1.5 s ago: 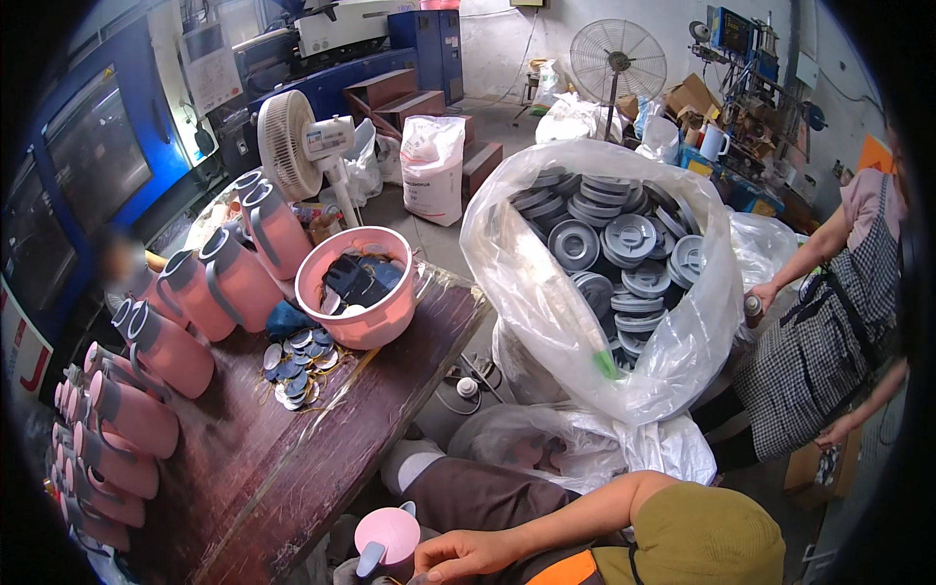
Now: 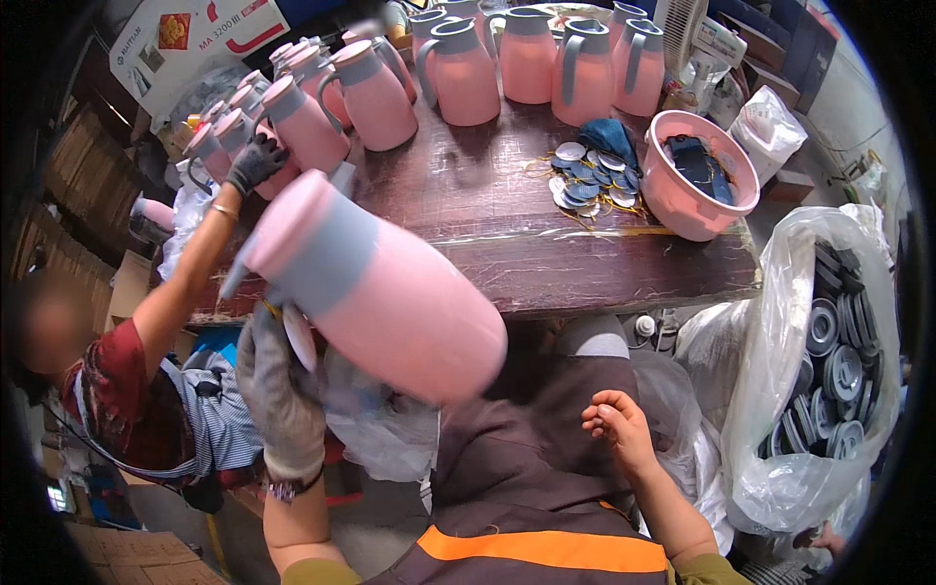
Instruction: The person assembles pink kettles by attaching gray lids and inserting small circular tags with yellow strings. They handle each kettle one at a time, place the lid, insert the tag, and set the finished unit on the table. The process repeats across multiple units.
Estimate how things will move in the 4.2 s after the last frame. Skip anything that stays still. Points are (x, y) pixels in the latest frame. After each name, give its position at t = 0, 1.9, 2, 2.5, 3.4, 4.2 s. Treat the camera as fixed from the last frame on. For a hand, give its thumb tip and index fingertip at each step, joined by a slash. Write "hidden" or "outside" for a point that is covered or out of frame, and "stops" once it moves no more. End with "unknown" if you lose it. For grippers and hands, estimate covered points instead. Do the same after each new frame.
pink kettle with gray handle: (383, 292) hidden hidden hidden (263, 231) (263, 231)
pink kettle with gray handle: hidden (424, 187) (407, 191) (419, 188) (560, 361) (565, 379)
round gray base cover: hidden hidden hidden (787, 430) (656, 358) (665, 406)
left hand: (274, 327)/(285, 306) (395, 144)/(387, 107) (379, 125)/(366, 101) (380, 163)/(373, 148) (444, 340)/(483, 327) (441, 351)/(472, 317)
right hand: (605, 407)/(596, 400) (607, 376)/(592, 380) (697, 363)/(687, 361) (781, 414)/(784, 416) (650, 428)/(654, 398) (647, 407)/(642, 380)

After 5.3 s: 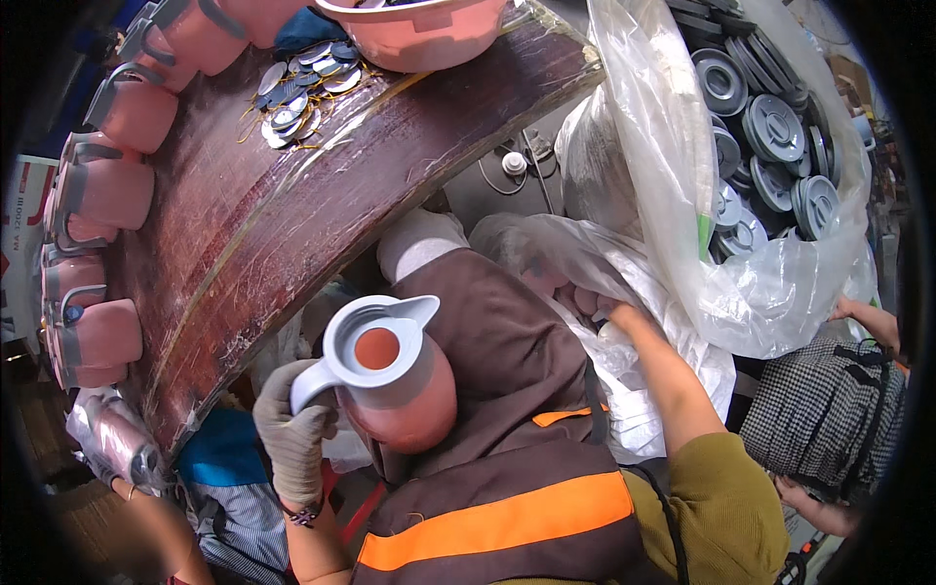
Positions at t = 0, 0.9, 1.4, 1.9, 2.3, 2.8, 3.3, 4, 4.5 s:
pink kettle with gray handle: (392, 380) (394, 365) (366, 399) (337, 440) (356, 426) (337, 433) (329, 442) (305, 378) (294, 383)
pink lid with gray lever: hidden hidden (421, 338) (385, 382) (387, 342) (361, 376) (375, 373) (279, 309) (255, 305)
round tag with yellow string: hidden hidden hidden hidden hidden hidden hidden (311, 76) (328, 38)
left hand: (318, 394)/(311, 370) (368, 390)/(352, 353) (417, 415)/(392, 375) (343, 402)/(336, 372) (402, 402)/(381, 364) (338, 397)/(333, 368) (430, 479)/(452, 443) (356, 382)/(360, 349) (296, 372)/(338, 341)
right hand: (587, 312)/(592, 306) (537, 284)/(540, 266) (437, 365)/(406, 302) (447, 413)/(392, 375) (404, 377)/(363, 313) (460, 428)/(391, 405) (408, 432)/(343, 338) (304, 98)/(322, 84) (332, 45)/(337, 37)

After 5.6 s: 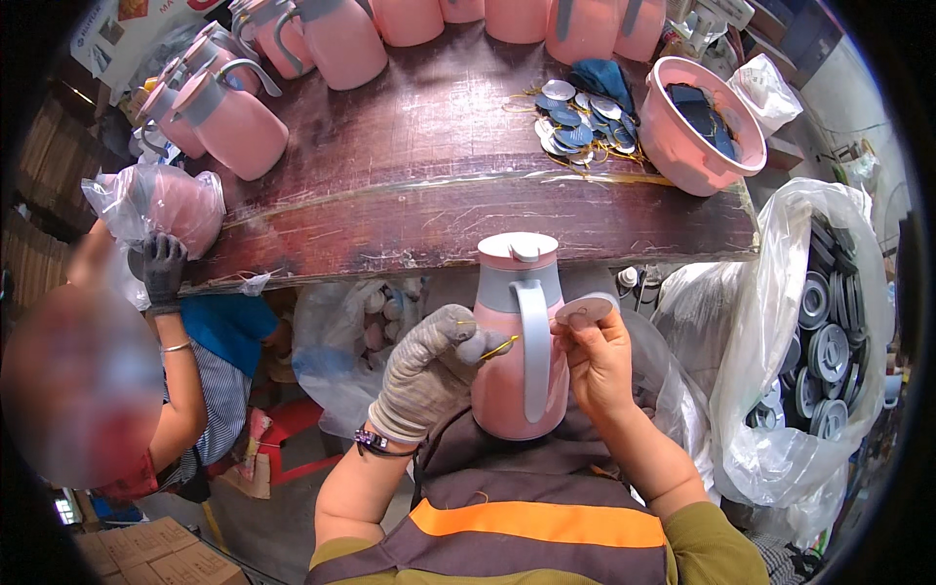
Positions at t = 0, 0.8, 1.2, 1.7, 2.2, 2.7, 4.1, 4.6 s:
pink kettle with gray handle: (519, 344) (519, 344) (503, 352) (503, 366) (293, 173) (194, 175) (179, 182) (179, 182)
pink kettle with gray handle: (407, 19) (407, 19) (407, 19) (407, 19) (407, 19) (407, 19) (336, 142) (336, 142)
pink lid with gray lever: (518, 249) (518, 249) (473, 267) (482, 281) (188, 137) (148, 151) hidden hidden
round tag with yellow string: (584, 312) (526, 300) (388, 252) (443, 323) hidden hidden hidden hidden
left hand: (448, 324)/(464, 334) (529, 322)/(523, 266) (415, 257)/(402, 231) (455, 367)/(459, 350) (287, 265)/(289, 237) (217, 182)/(199, 179) (298, 110)/(295, 68) (295, 109)/(269, 105)
right hand: (579, 320)/(576, 307) (548, 308)/(546, 296) (544, 359)/(532, 376) (522, 408)/(506, 404) (533, 418)/(525, 410) (577, 357)/(567, 357) (667, 338)/(663, 331) (742, 404)/(754, 392)

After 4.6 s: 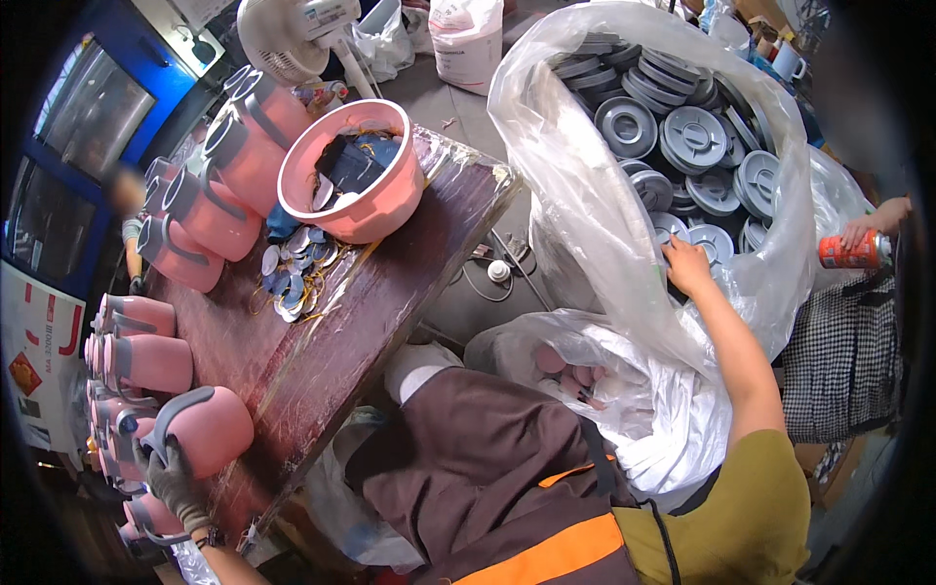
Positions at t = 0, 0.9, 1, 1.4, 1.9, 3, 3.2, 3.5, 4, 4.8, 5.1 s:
pink kettle with gray handle: (202, 431) (357, 447) (360, 448) (344, 446) (360, 458) (375, 494) (371, 486) (415, 474) stops
round gray base cover: (670, 234) (378, 400) (385, 405) (405, 376) (430, 412) hidden hidden hidden hidden hidden hidden
left hand: (165, 439)/(156, 444) (308, 490)/(321, 468) (311, 487)/(325, 466) (286, 522)/(270, 480) (284, 508)/(295, 478) (276, 531)/(257, 507) (306, 506)/(286, 490) (360, 492)/(347, 468) (381, 495)/(370, 467) (389, 478)/(380, 452) (388, 486)/(378, 459)
right hand: (664, 268)/(664, 246) (423, 449)/(407, 419) (429, 457)/(412, 427) (438, 413)/(419, 394) (424, 416)/(408, 386) (452, 420)/(447, 434) (538, 350)/(535, 347) (593, 367)/(593, 354) (590, 385)/(592, 373) (586, 375)/(585, 364) (575, 382)/(570, 369)

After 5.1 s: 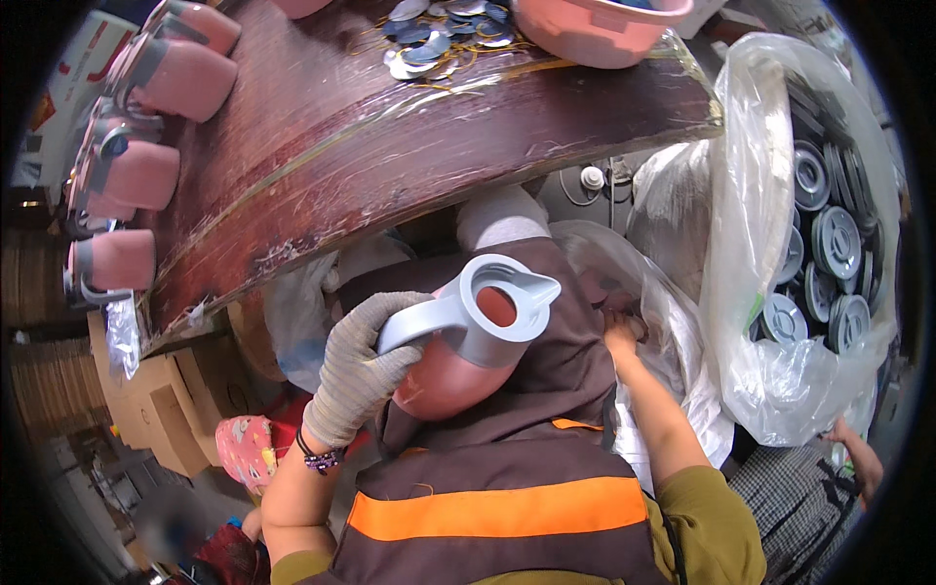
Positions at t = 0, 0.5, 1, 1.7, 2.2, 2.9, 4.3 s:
pink kettle with gray handle: (462, 345) (463, 342) (479, 357) (391, 390) (413, 359) (415, 340) (377, 362)
pink lid with gray lever: hidden hidden (562, 320) (412, 432) (501, 271) (522, 284) (355, 265)
left hand: (418, 349)/(423, 306) (423, 347)/(426, 306) (464, 378)/(466, 326) (421, 320)/(418, 288) (513, 431)/(513, 378) (479, 371)/(466, 335) (383, 341)/(429, 326)
right hand: (598, 329)/(600, 314) (602, 323)/(604, 315) (553, 242)/(540, 266) (472, 426)/(422, 372) (491, 286)/(504, 224) (522, 324)/(540, 253) (444, 122)/(445, 113)

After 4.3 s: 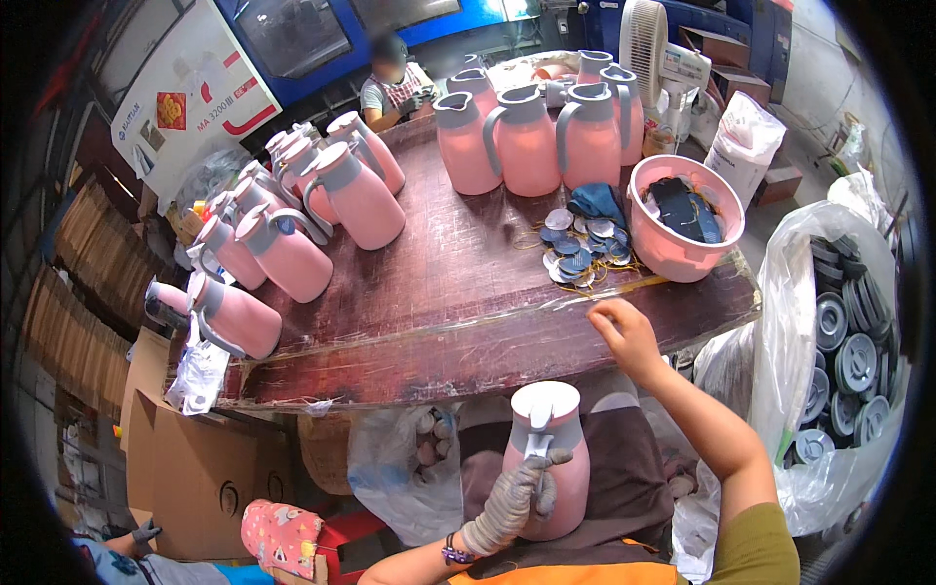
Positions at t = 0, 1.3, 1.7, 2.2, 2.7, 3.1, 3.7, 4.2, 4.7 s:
pink kettle with gray handle: (547, 465) (535, 443) (540, 446) (540, 448) (540, 448) (540, 448) (541, 457) (537, 461) (521, 429)
pink lid with gray lever: (544, 402) (515, 380) (522, 381) (526, 378) (526, 378) (526, 378) (520, 390) (515, 396) (467, 389)
round tag with yellow string: hidden (603, 373) (562, 431) (569, 439) (565, 439) (525, 441) (453, 413) (447, 427) (496, 457)
left hand: (540, 458)/(567, 454) (513, 443)/(529, 429) (534, 456)/(536, 439) (520, 457)/(524, 455) (491, 442)/(500, 412) (535, 451)/(531, 418) (458, 403)/(461, 394) (441, 422)/(441, 415) (475, 493)/(481, 467)
right hand: (594, 318)/(593, 312) (592, 378)/(591, 372) (546, 438)/(552, 432) (555, 442)/(550, 440) (565, 444)/(560, 441) (547, 439)/(547, 425) (572, 447)/(555, 468) (549, 490)/(531, 493) (531, 532)/(519, 506)

